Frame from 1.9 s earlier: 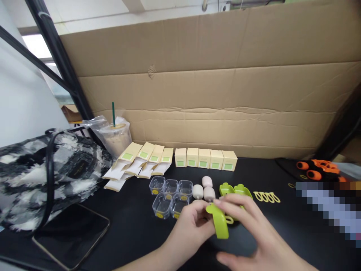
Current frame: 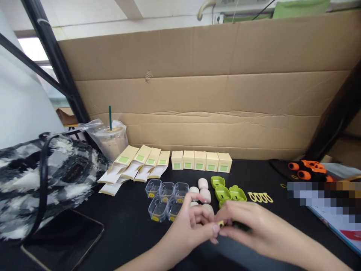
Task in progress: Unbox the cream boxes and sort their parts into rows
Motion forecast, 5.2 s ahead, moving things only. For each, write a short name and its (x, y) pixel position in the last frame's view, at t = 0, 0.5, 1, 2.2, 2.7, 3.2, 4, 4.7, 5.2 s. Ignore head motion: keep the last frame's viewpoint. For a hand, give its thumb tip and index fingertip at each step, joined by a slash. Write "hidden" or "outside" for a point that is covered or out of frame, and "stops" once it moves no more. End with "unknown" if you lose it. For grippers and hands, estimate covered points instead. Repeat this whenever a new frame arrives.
yellow loop strap: (221, 224) (278, 194) (273, 198) stops
cream box with green label: (225, 163) (225, 163) (225, 163) (215, 197) (216, 207) (211, 200) (207, 191) (205, 181) (205, 181)
yellow loop strap: hidden hidden hidden hidden hidden hidden (215, 200) (221, 201) (224, 204)
left hand: (224, 226)/(206, 205) (224, 229)/(215, 227) (227, 232)/(217, 230) (225, 215)/(213, 173) (217, 218)/(218, 189) (212, 214)/(212, 179) (208, 206)/(216, 208) (206, 203)/(214, 208) (210, 205)/(216, 211)
right hand: (223, 226)/(219, 226) (262, 177)/(262, 175) (257, 181)/(255, 179) (228, 205)/(220, 185) (231, 211)/(219, 196) (232, 212)/(232, 208) (226, 203)/(219, 197) (220, 207)/(222, 191) (227, 204)/(221, 194)

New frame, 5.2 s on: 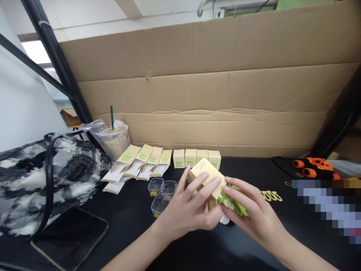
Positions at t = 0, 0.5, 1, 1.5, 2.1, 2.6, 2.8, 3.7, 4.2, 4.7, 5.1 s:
cream box with green label: (207, 179) (200, 170) (190, 168) (197, 177) (205, 184) (203, 184) (205, 186) (212, 198) (189, 150) (162, 154) (159, 153)
green plastic lid: (222, 196) (220, 195) (240, 225) (233, 234) (233, 239) (233, 239) (233, 239) (233, 239) (233, 239) (233, 239) (233, 234)
clear plastic cup with yellow sticker: hidden (214, 183) (231, 235) (231, 248) (228, 252) (228, 252) (228, 252) (228, 252) (228, 252) (228, 252) (230, 249)
yellow loop strap: (227, 202) (232, 204) (246, 212) (236, 228) (234, 230) (234, 230) (234, 230) (234, 230) (234, 230) (234, 230) (235, 227)
left hand: (212, 203)/(219, 209) (197, 191)/(210, 193) (191, 174)/(178, 159) (194, 172)/(189, 164) (205, 182)/(200, 174) (202, 178)/(198, 177) (205, 181)/(198, 177) (194, 175)/(186, 163) (177, 174)/(189, 164) (156, 172)/(160, 158) (172, 172)/(176, 160)
right hand: (229, 202)/(224, 192) (228, 203)/(224, 190) (244, 213)/(244, 221) (236, 229)/(239, 233) (240, 215)/(220, 210) (241, 214)/(229, 217) (241, 214)/(220, 216) (251, 222)/(224, 209) (240, 194)/(230, 187) (242, 206)/(231, 202) (241, 240)/(235, 229)

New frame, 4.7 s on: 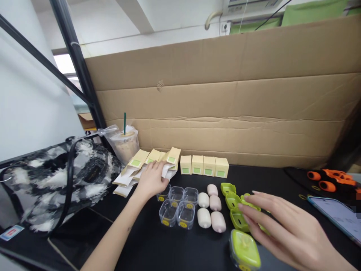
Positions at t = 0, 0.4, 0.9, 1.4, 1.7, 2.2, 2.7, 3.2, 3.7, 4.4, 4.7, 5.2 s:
green plastic lid: (245, 248) (245, 246) (242, 248) (231, 223) (243, 207) (241, 216) (239, 215) (232, 220) (231, 222) (237, 227) (236, 225) (252, 197)
clear plastic cup with yellow sticker: (240, 261) (242, 262) (242, 264) (223, 232) (214, 218) (150, 207) (155, 207) stops
white rounded insert: hidden hidden hidden hidden (237, 214) (236, 225) (232, 224) (224, 229) (224, 228) (230, 235) (227, 230) (210, 192)
yellow loop strap: (245, 242) (246, 239) (242, 236) (239, 214) (255, 197) (251, 204) (247, 203) (240, 212) hidden hidden hidden (250, 201)
left hand: (164, 177)/(168, 163) (181, 177)/(185, 165) outside/(232, 221) (234, 256)/(223, 202) (215, 237)/(216, 190) (150, 211)/(150, 189) (164, 204)/(156, 177) (220, 191)/(241, 224) (242, 237)/(226, 215) (253, 261)/(228, 218) (246, 254)/(231, 211) (221, 200)/(210, 186)
right hand: (254, 217)/(242, 212) (253, 255)/(246, 242) (239, 236)/(241, 241) (238, 217)/(235, 220) (252, 199)/(248, 203) (250, 205)/(244, 210) (245, 202)/(242, 208) (244, 215)/(236, 213) (236, 239)/(230, 216) (248, 244)/(238, 221) (247, 247)/(226, 212) (249, 204)/(248, 189)

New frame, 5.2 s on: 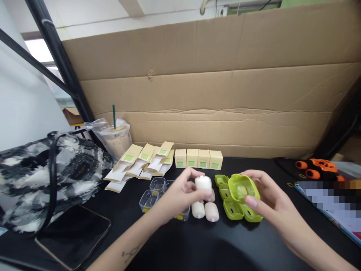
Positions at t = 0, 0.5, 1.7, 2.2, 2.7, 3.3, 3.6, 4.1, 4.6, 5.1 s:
green plastic lid: (244, 189) (243, 198) (233, 204) (218, 207) (218, 212) (222, 218) (236, 213) (237, 174) (235, 180) (235, 180)
white rounded insert: (203, 185) (197, 175) (195, 181) stops
yellow loop strap: hidden hidden hidden (224, 203) (220, 209) (217, 211) (215, 212) (224, 229) stops
left hand: (214, 193)/(203, 179) (201, 174)/(196, 173) (229, 202)/(223, 207) (228, 219)/(220, 205) (222, 218)/(226, 214) (218, 219)/(222, 223) (217, 215)/(217, 219) (222, 225)/(223, 229) (223, 226)/(224, 229) (224, 226)/(223, 223)
right hand: (240, 195)/(240, 180) (241, 203)/(240, 185) (229, 212)/(236, 191) (230, 204)/(226, 197) (226, 208)/(232, 216) (228, 230)/(216, 205) (240, 216)/(228, 197) (236, 171)/(239, 173) (232, 176)/(234, 175) (233, 197)/(225, 189)

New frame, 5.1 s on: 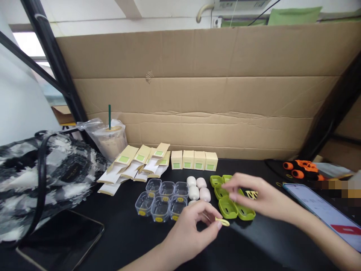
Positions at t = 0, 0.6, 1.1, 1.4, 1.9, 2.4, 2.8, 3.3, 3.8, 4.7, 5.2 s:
yellow loop strap: (223, 222) (262, 173) (277, 194) (275, 197) stops
cream box with green label: (211, 161) (211, 161) (211, 161) (211, 161) (211, 162) (222, 180) (209, 191) (204, 182) (208, 177) (200, 171) (199, 170)
green lid with pink insert and loop: hidden hidden hidden hidden hidden hidden hidden (208, 185) (218, 189) (232, 188) (238, 240)
left hand: (220, 224)/(219, 221) (224, 229)/(221, 229) (226, 237)/(226, 238) (227, 240)/(227, 239) (226, 244)/(229, 242) (220, 204)/(217, 174) (204, 203)/(208, 175) (198, 192)/(204, 190) (198, 189)/(205, 197) (187, 178)/(198, 177) (187, 179)/(198, 176)
right hand: (228, 196)/(221, 189) (252, 177)/(254, 177) (263, 191)/(262, 190) (260, 184)/(259, 182) (208, 158)/(206, 153) (226, 186)/(224, 170) (222, 203)/(229, 194) (222, 206)/(213, 198) (228, 204)/(223, 206) (239, 201)/(244, 209) (234, 207)/(229, 205)

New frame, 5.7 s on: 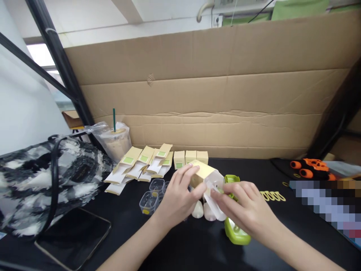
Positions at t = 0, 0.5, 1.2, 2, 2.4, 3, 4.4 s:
cream box with green label: (204, 178) (155, 146) (158, 147) (158, 147) (158, 147) (168, 151) (204, 187)
green lid with pink insert and loop: (237, 233) (237, 233) (237, 233) (228, 233) (228, 229) stops
clear plastic cup with yellow sticker: (215, 185) (185, 171) (176, 180) (176, 180) (177, 180) (178, 179) (179, 177)
left hand: (195, 186)/(205, 185) (161, 155)/(142, 141) (164, 156)/(145, 142) (164, 158)/(145, 142) (164, 157)/(145, 142) (170, 161)/(156, 144) (204, 182)/(194, 181)
right hand: (223, 196)/(214, 193) (182, 172)/(182, 168) (188, 188)/(183, 181) (222, 214)/(213, 205) unknown

